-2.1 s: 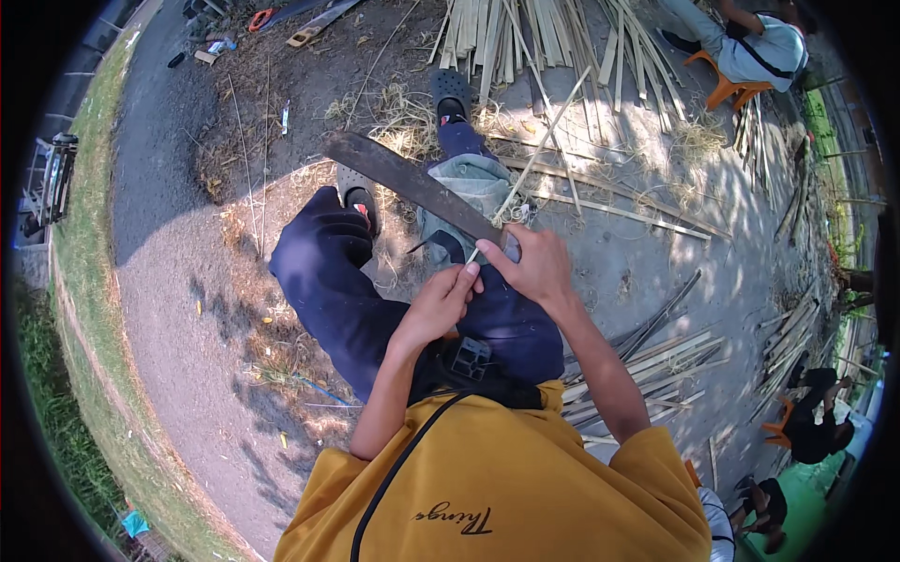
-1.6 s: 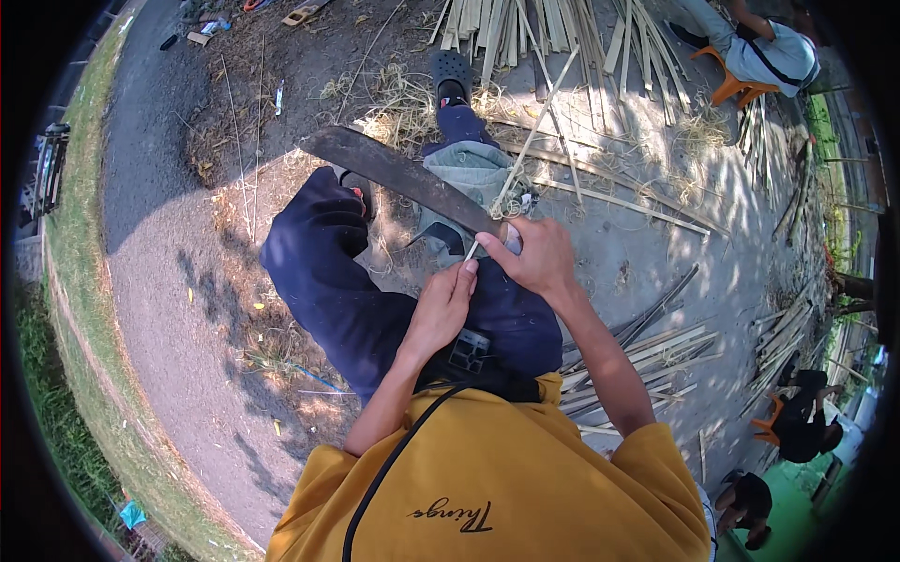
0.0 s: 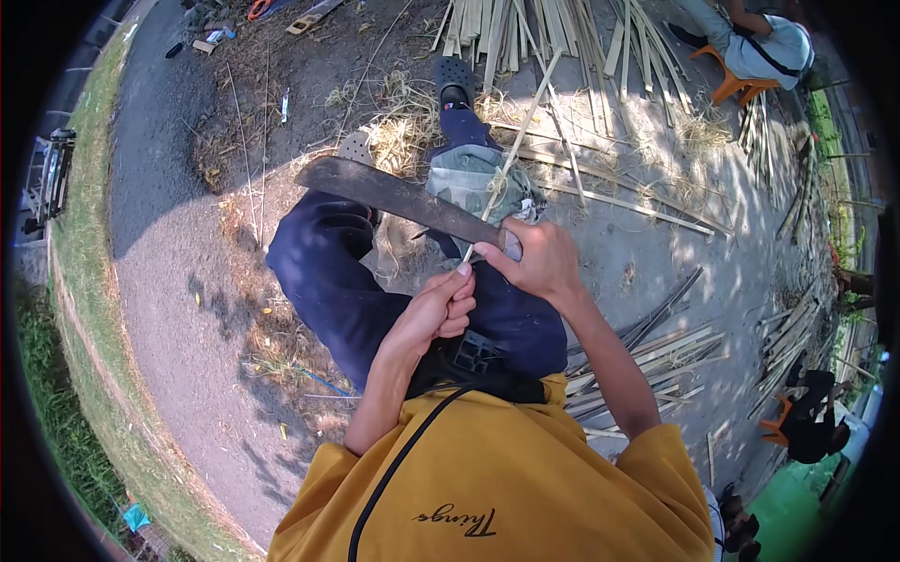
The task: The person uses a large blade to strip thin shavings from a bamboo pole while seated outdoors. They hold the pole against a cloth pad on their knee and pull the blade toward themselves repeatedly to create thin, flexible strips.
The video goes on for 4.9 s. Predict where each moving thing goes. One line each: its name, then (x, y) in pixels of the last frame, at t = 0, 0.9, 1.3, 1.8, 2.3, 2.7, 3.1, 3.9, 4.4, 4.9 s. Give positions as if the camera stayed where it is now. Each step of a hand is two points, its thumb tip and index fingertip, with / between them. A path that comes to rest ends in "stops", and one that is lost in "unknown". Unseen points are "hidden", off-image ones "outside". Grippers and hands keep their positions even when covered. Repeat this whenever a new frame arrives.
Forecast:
large dark machete: (408, 201) (407, 191) (405, 195) (413, 183) (411, 208) (408, 210) (402, 214) (413, 187) (396, 209) (419, 183)
thin bamboo strip: (503, 174) (498, 181) (488, 206) (510, 181) (510, 173) (509, 177) (498, 178) (494, 178) (488, 192) (480, 220)
left hand: (463, 261)/(454, 296) (453, 281)/(444, 316) (441, 306)/(441, 336) (470, 258)/(479, 280) (477, 247)/(481, 253) (480, 249)/(479, 253) (470, 251)/(473, 260) (466, 269)/(469, 286) (454, 279)/(455, 292) (436, 316)/(438, 327)
right hand: (478, 244)/(510, 241) (474, 244)/(504, 242) (474, 242)/(504, 237) (483, 241)/(510, 236) (488, 256)/(510, 232) (489, 256)/(504, 223) (481, 255)/(502, 229) (487, 244)/(510, 236) (477, 254)/(498, 235) (483, 243)/(504, 231)

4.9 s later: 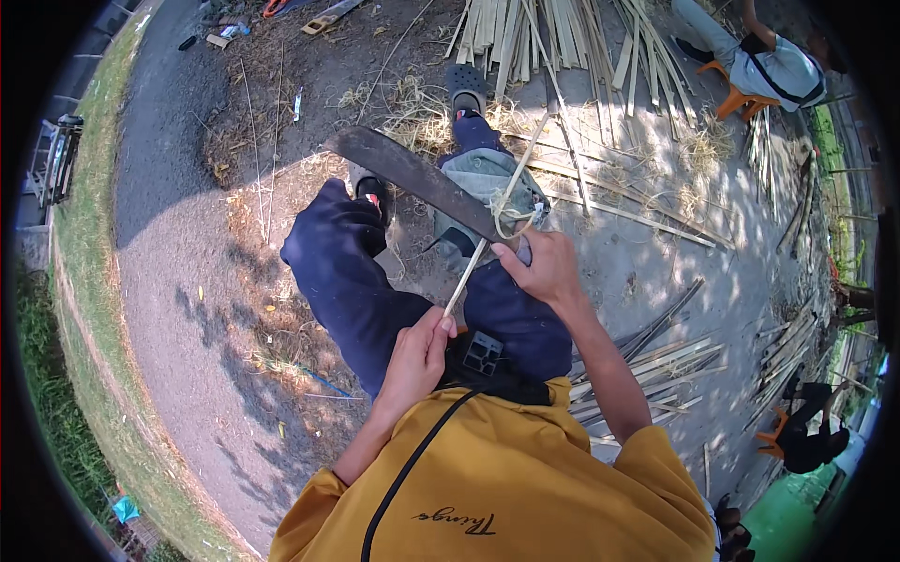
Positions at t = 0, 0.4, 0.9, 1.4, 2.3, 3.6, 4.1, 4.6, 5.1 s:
large dark machete: (432, 187) (421, 196) (390, 229) (406, 217) (424, 195) (453, 169) (439, 184) (427, 195) (421, 208)
thin bamboo strip: (491, 225) (483, 242) (457, 254) (494, 208) (495, 215) (483, 247) (477, 256) (473, 264) (459, 283)
left hand: (445, 317)/(446, 328) (442, 321)/(440, 339) (415, 339)/(416, 351) (460, 257)/(465, 264) (470, 261)/(480, 260) (472, 269)/(475, 265) (465, 277)/(470, 272) (458, 286)/(467, 282) (445, 298)/(452, 299)
right hand: (493, 247)/(513, 236) (483, 251)/(510, 240) (462, 267)/(494, 250) (483, 263)/(504, 243) (487, 253)/(512, 241) (503, 238)/(519, 232) (500, 245)/(516, 238) (495, 255)/(515, 239) (493, 256)/(517, 245)

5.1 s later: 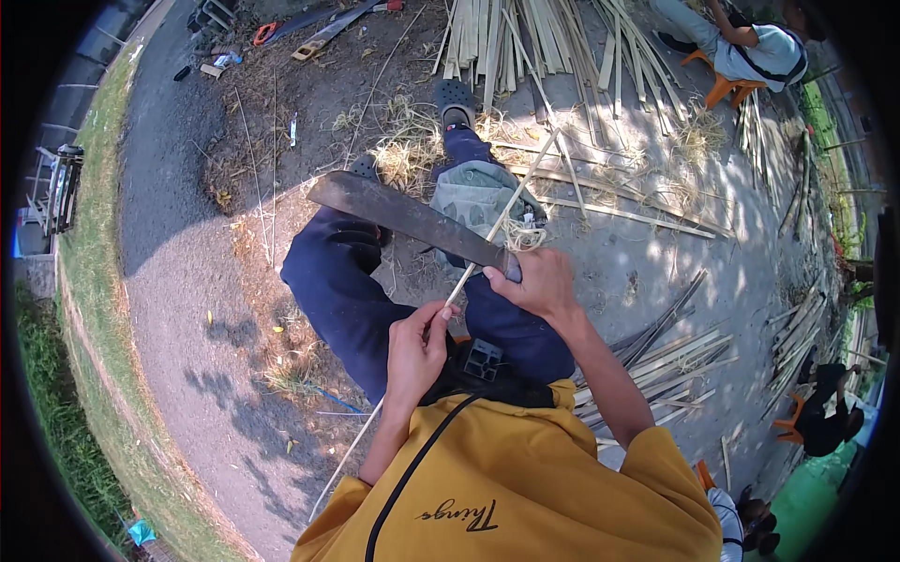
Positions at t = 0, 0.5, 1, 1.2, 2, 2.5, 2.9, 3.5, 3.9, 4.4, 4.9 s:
large dark machete: (416, 221) (417, 216) (454, 178) (450, 181) (439, 190) (445, 184) (437, 185) (458, 175) (459, 175) (442, 187) (456, 177)
thin bamboo strip: (457, 291) (437, 311) (421, 318) (427, 305) (451, 293) (445, 302) (444, 307) (434, 334) (431, 338) (435, 328) (433, 340)
left hand: (444, 306)/(451, 307) (426, 325)/(435, 327) (424, 327)/(410, 314) (446, 293)/(436, 292) (453, 296)/(446, 322) (448, 303)/(440, 330) (446, 311)/(440, 341) (437, 334)/(433, 362) (436, 338)/(430, 367) (436, 329)/(431, 355) (437, 342)/(431, 367)
right hand: (488, 263)/(512, 251) (484, 263)/(509, 251) (503, 240)/(522, 245) (499, 242)/(520, 245) (494, 249)/(519, 244) (497, 246)/(514, 241) (497, 247)/(513, 238) (502, 240)/(521, 240) (503, 241)/(525, 248) (495, 246)/(514, 250) (501, 240)/(519, 245)

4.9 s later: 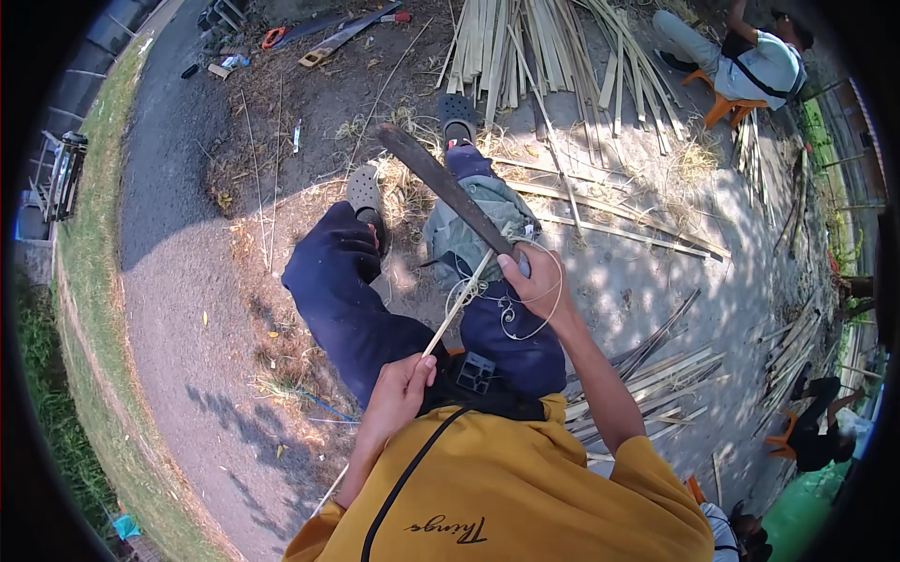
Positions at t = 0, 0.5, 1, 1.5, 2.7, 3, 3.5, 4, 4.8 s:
large dark machete: (453, 192) (435, 200) (449, 189) (476, 186) (597, 266) (618, 215) (454, 213) (447, 211) (441, 222)
thin bamboo strip: (426, 351) (424, 347) (406, 370) (388, 361) (453, 267) (457, 257) (463, 258) (454, 287) (495, 218)
left hand: (430, 354)/(423, 378) (426, 350)/(421, 376) (406, 376)/(401, 401) (386, 366)/(384, 391) (443, 282)/(451, 280) (459, 271)/(455, 280) (459, 266)/(465, 267) (437, 342)/(425, 323) (460, 284)/(460, 277)
right hand: (495, 255)/(513, 260) (488, 262)/(506, 264) (495, 255)/(514, 260) (523, 257)/(531, 279) (606, 316)/(621, 316) (616, 260)/(605, 277) (500, 288)/(509, 276) (489, 276)/(497, 271) (486, 282)/(500, 273)

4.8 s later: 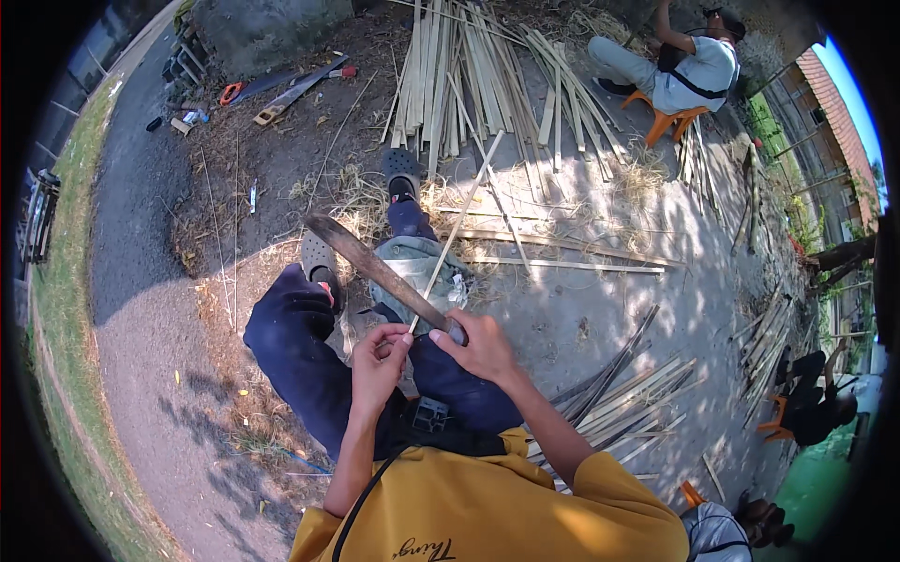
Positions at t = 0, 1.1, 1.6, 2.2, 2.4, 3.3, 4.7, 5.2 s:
large dark machete: (387, 278) (370, 294) (377, 276) (370, 292) (366, 297) (371, 293) (373, 287) (363, 300)
thin bamboo strip: (437, 270) (439, 263) (437, 276) (444, 273) (446, 275) (414, 342) (416, 329) (426, 308)
left hand: (410, 335)/(409, 328) (404, 335)/(402, 333) (412, 329)/(409, 326) (412, 333)/(410, 335) (414, 329)/(414, 330) (380, 405)/(378, 408) (406, 339)/(405, 346) (412, 328)/(413, 333)

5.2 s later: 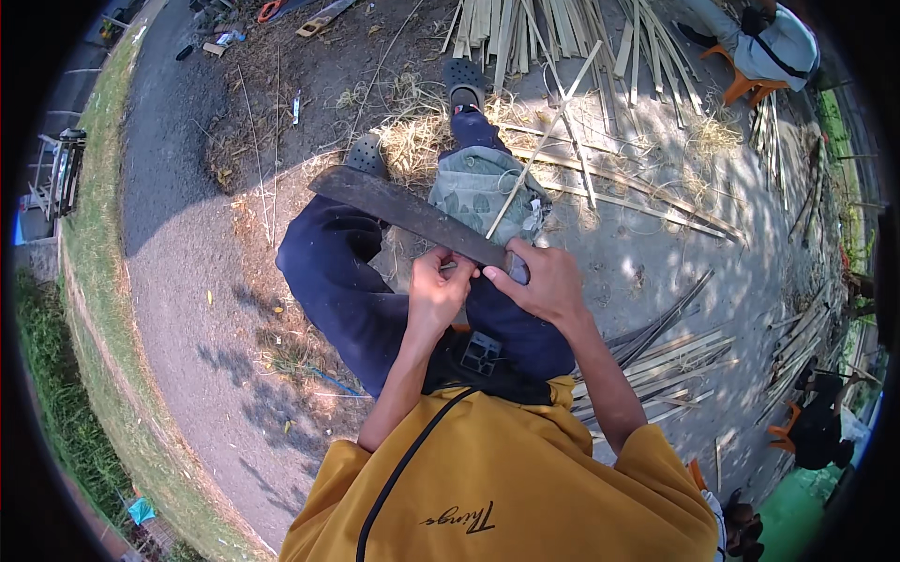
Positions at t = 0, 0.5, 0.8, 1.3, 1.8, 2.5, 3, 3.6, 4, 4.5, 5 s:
large dark machete: (419, 218) (423, 206) (414, 216) (419, 213) (438, 196) (444, 186) (438, 187) (439, 188) (455, 179) (447, 191) (425, 213)
thin bamboo strip: (489, 233) (490, 230) (483, 238) (473, 274) (472, 270) (468, 278) (459, 280) (457, 290) (454, 295) (471, 258) (493, 240)
left hand: (472, 254)/(472, 259) (469, 257)/(469, 266) (459, 269)/(459, 280) (458, 284)/(455, 293) (461, 283)/(458, 293) (462, 281)/(452, 292) (457, 283)/(448, 296) (452, 293)/(441, 307) (444, 303)/(433, 315) (462, 268)/(458, 268) (478, 258)/(473, 259)
right hand: (486, 268)/(510, 254) (485, 264)/(509, 253) (479, 268)/(505, 256) (488, 271)/(508, 258) (494, 258)/(513, 253) (494, 258)/(518, 249) (494, 255)/(512, 247) (491, 260)/(513, 250) (496, 249)/(517, 246) (495, 257)/(516, 251) (488, 267)/(512, 254)

